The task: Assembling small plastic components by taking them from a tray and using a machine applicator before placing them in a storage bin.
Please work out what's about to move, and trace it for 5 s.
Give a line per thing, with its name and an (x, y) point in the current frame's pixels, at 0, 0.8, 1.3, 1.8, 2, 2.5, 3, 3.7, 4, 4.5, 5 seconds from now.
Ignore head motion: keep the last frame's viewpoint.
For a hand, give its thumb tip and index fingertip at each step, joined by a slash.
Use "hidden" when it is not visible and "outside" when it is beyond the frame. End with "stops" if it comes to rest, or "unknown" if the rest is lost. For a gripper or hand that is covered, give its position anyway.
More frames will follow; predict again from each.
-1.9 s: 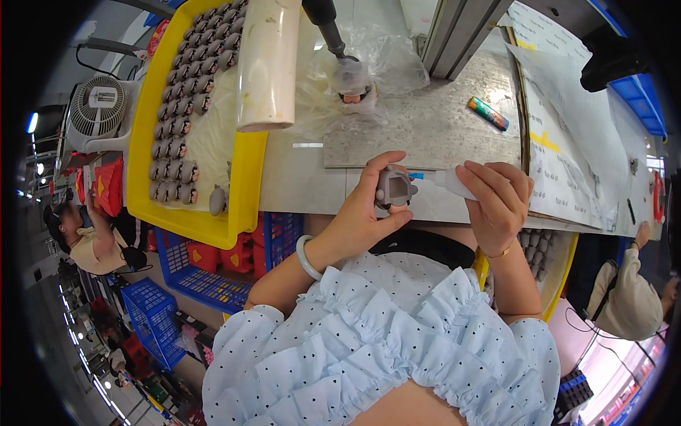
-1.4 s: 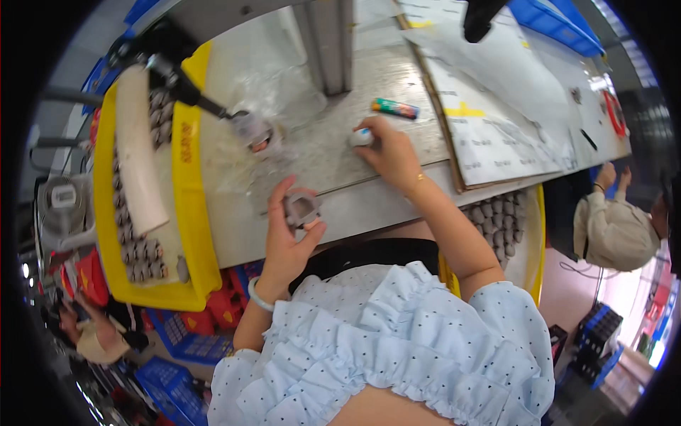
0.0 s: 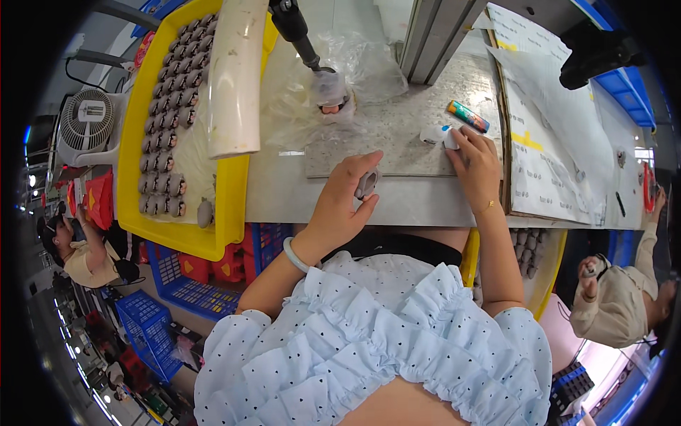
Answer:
press lever with white tube handle: (236, 77) (236, 77) (236, 77) (236, 77) (236, 77) (236, 77) (236, 77) (258, 59) (213, 48) stops
gray penguin toy: (332, 102) (332, 102) (332, 102) (332, 102) (330, 97) (370, 121) (387, 163) (392, 173) (451, 234) (516, 283) hidden
gray penguin toy: (367, 184) (385, 192) (344, 184) (283, 173) (287, 138) (315, 96) (335, 98) stops
white plastic cover: hidden (395, 192) (343, 179) (285, 167) (291, 132) (311, 113) (329, 96) hidden hidden hidden hidden
left hand: (374, 197)/(377, 154) (395, 215)/(382, 154) (339, 170)/(348, 160) (295, 181)/(285, 145) (305, 147)/(283, 114) (331, 98)/(310, 77) (336, 116)/(327, 97) (235, 85)/(244, 27) (190, 105)/(172, 103) (180, 107)/(173, 103) (291, 225)/(296, 158)
right hand: (457, 150)/(458, 132) (400, 214)/(397, 176) (336, 173)/(329, 126) (342, 107)/(348, 88) (333, 101)/(339, 79) (362, 124)/(384, 96) (374, 176)/(393, 139) (382, 185)/(394, 148) (461, 229)/(440, 209) (513, 279)/(522, 285) (462, 174)/(479, 159)

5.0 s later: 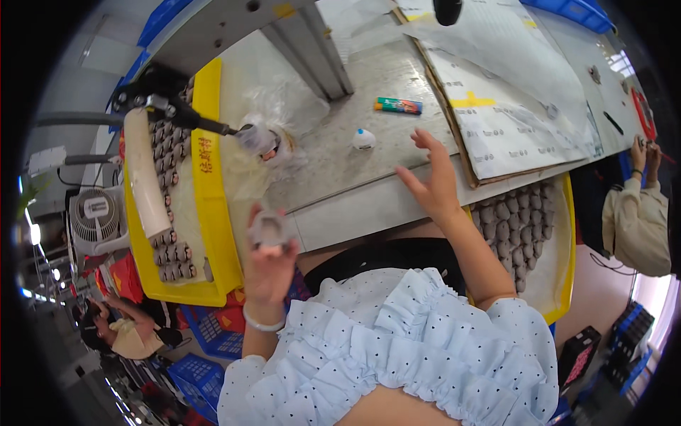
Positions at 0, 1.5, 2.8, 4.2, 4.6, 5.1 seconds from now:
white glue bottle with blue tip: (364, 140) (356, 202) (367, 138) stops
gray penguin toy: (269, 231) (315, 217) (314, 211) (326, 207) (286, 229) (254, 218)
white plastic cover: hidden hidden (557, 108) (334, 204) (290, 224) (261, 211)
left hand: (249, 262)/(249, 206) (345, 236)/(315, 191) (336, 225)/(301, 189) (346, 220)/(320, 183) (281, 214)/(287, 196) (261, 216)/(256, 192)
right hand: (413, 163)/(423, 142) (379, 196)/(357, 188) (554, 107)/(564, 105) (340, 221)/(329, 192) (189, 213)/(154, 211) (285, 150)/(282, 127)

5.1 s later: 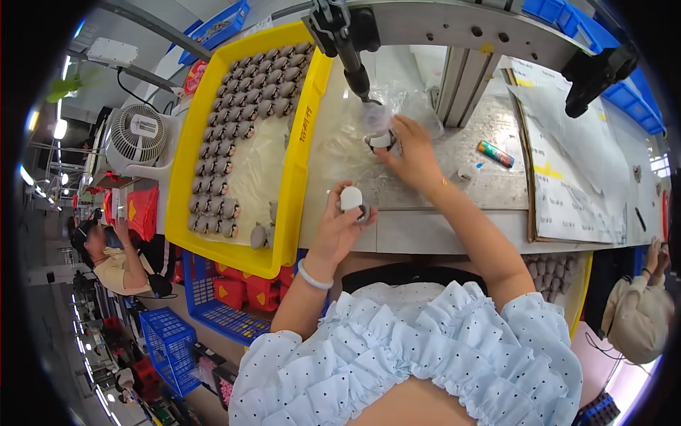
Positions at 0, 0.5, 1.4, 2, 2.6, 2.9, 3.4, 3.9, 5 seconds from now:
white glue bottle with blue tip: (467, 173) (467, 173) (467, 173) (467, 173) (467, 173) (467, 173) (469, 168) (463, 222) (467, 216)
press lever with white tube handle: hidden hidden (333, 114) (330, 96) stops
gray penguin toy: (381, 141) (408, 161) (449, 216) (468, 227) (559, 314) hidden hidden hidden hidden
gray penguin toy: (353, 203) (361, 137) (380, 143) stops
gray penguin toy: hidden hidden hidden hidden hidden hidden (411, 214) (412, 219) (425, 225)
left hand: (353, 204)/(350, 180) (375, 144)/(351, 124) (359, 114)/(358, 99) (290, 116)/(275, 87) (224, 200)/(218, 189) (216, 187)/(207, 173) (405, 225)/(400, 181) (425, 239)/(409, 192) (438, 248)/(425, 200)
right hand: (388, 152)/(395, 131) (402, 165)/(420, 142) (441, 228)/(455, 196) (462, 237)/(463, 205) (556, 308)/(563, 308) (556, 298)/(564, 296) (468, 178)/(473, 159) (463, 230)/(460, 210) (482, 219)/(472, 203)

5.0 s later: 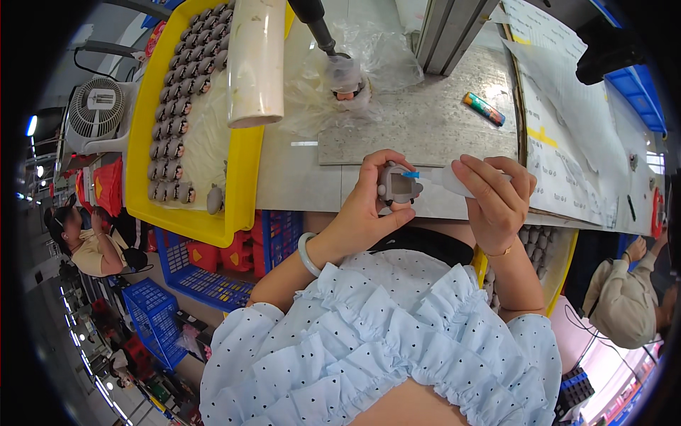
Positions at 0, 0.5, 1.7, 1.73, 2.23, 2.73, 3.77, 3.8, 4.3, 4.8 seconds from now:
white glue bottle with blue tip: (451, 180) (468, 142) (446, 130) stops
press lever with white tube handle: (256, 60) (256, 60) (256, 60) (256, 60) (256, 60) (256, 60) (244, 24) (248, 26) hidden hidden
gray penguin toy: (399, 186) (393, 174) (397, 173) (395, 172) (400, 174) (370, 181) hidden hidden (285, 144) (304, 98)
white plastic cover: hidden hidden (487, 137) (488, 139) (450, 177) (370, 176) hidden hidden (284, 141) (304, 94)
left hand: (414, 214)/(400, 157) (403, 200)/(389, 149) (399, 196)/(378, 146) (397, 196)/(376, 145) (407, 199)/(394, 146) (370, 183)/(371, 148) (301, 115)/(302, 103) (305, 120)/(305, 108) (291, 138)/(282, 125) (325, 108)/(301, 79)
right hand: (469, 185)/(459, 165) (459, 150)/(463, 131) (501, 135)/(500, 130) (501, 136)/(501, 127) (449, 187)/(451, 156) (381, 179)/(374, 153) (240, 126)/(192, 101) (235, 127)/(190, 101) (362, 120)/(367, 106) (348, 97)/(361, 66)

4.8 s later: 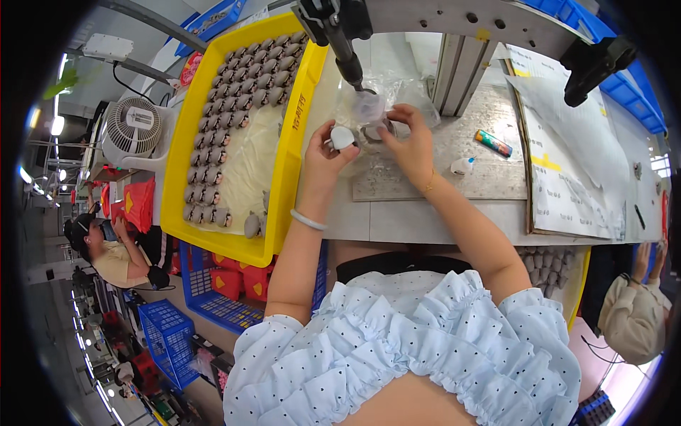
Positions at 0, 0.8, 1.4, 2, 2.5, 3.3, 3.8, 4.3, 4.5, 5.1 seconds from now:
white glue bottle with blue tip: (461, 166) (461, 166) (461, 166) (461, 166) (461, 166) (462, 164) (459, 207) (455, 210) (455, 210) (457, 203)
gray penguin toy: (380, 131) (433, 220) (441, 244) (481, 260) (555, 291) hidden hidden hidden hidden hidden
gray penguin toy: (342, 140) (377, 129) stops
gray penguin toy: (252, 225) (252, 225) (252, 225) hidden hidden (395, 204) (407, 207) (411, 212) stops
white plastic cover: (342, 136) (376, 128) (375, 129) hidden hidden hidden hidden hidden hidden hidden
left hand: (357, 149)/(335, 122) (372, 140)/(362, 118) outside (237, 222)/(232, 202) (229, 218)/(227, 203) (394, 222)/(389, 179) (422, 227)/(400, 177) (426, 233)/(406, 182) stops
right hand: (375, 139)/(386, 112) (441, 201)/(418, 201) (445, 227)/(424, 223) (490, 273)/(472, 240) (552, 286)/(561, 290) (455, 178)/(457, 159) (459, 217)/(460, 198) (468, 218)/(459, 203) (470, 218)/(459, 204) (473, 212)/(465, 196)

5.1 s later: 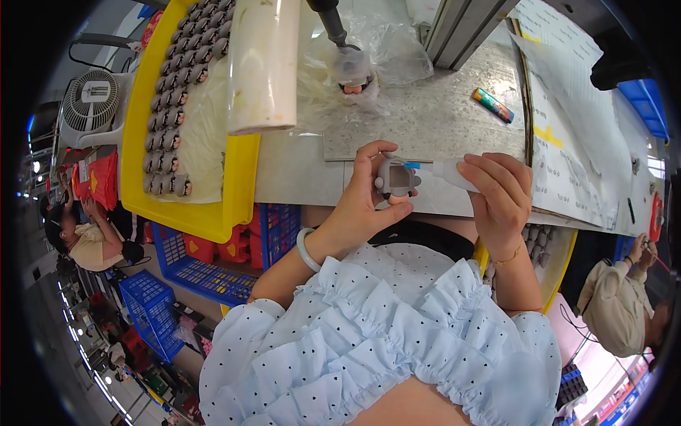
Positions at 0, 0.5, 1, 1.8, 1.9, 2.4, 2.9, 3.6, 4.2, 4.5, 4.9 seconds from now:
white glue bottle with blue tip: (453, 174) (479, 154) (456, 127) stops
press lever with white tube handle: (264, 62) (264, 62) (264, 62) (264, 62) (264, 62) (264, 62) (264, 62) (312, 19) hidden hidden hidden
gray penguin toy: (354, 83) (354, 83) (354, 83) (354, 83) (354, 83) (354, 83) (354, 83) (355, 79) (355, 76) (368, 67) (408, 150)
gray penguin toy: (397, 179) (384, 171) (366, 172) (387, 169) (386, 170) (387, 170) (391, 167) (358, 163) (313, 140) (311, 95) (352, 77)
white plastic cover: hidden hidden hidden (510, 148) (488, 141) (485, 135) (481, 150) (352, 161) (311, 138) (309, 91) (353, 76)
left hand: (412, 207)/(391, 145) (401, 200)/(381, 140) (392, 194)/(364, 140) (408, 197)/(387, 137) (406, 197)/(386, 138) (405, 198)/(383, 140) (407, 194)/(388, 138) (350, 149)/(358, 137) (319, 153)/(304, 114) (328, 103)/(301, 74) (356, 89)/(332, 56)
right hand: (469, 183)/(463, 166) (470, 164)/(476, 144) (528, 142)/(539, 124) (516, 151)/(511, 131) (497, 145)/(489, 126) (489, 137)/(486, 122) (477, 165)/(481, 140) (335, 141)/(305, 97) (364, 84)/(372, 57) (358, 86)/(376, 54) (396, 164)/(417, 128)

